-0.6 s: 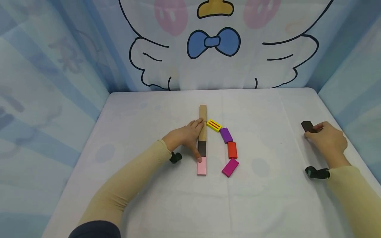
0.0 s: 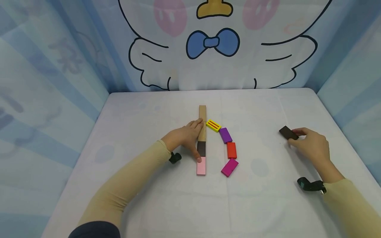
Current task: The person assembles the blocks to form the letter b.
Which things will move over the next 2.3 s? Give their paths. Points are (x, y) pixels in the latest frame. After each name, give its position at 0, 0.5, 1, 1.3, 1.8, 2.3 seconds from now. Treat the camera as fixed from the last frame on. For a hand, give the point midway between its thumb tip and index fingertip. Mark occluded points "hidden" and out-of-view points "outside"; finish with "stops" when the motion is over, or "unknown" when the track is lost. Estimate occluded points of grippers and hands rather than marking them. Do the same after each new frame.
dark brown rectangular block: (289, 134) (256, 147) (222, 176) (216, 182) (216, 179) (215, 176)
right hand: (292, 136) (260, 149) (227, 176) (220, 182) (221, 179) (220, 177)

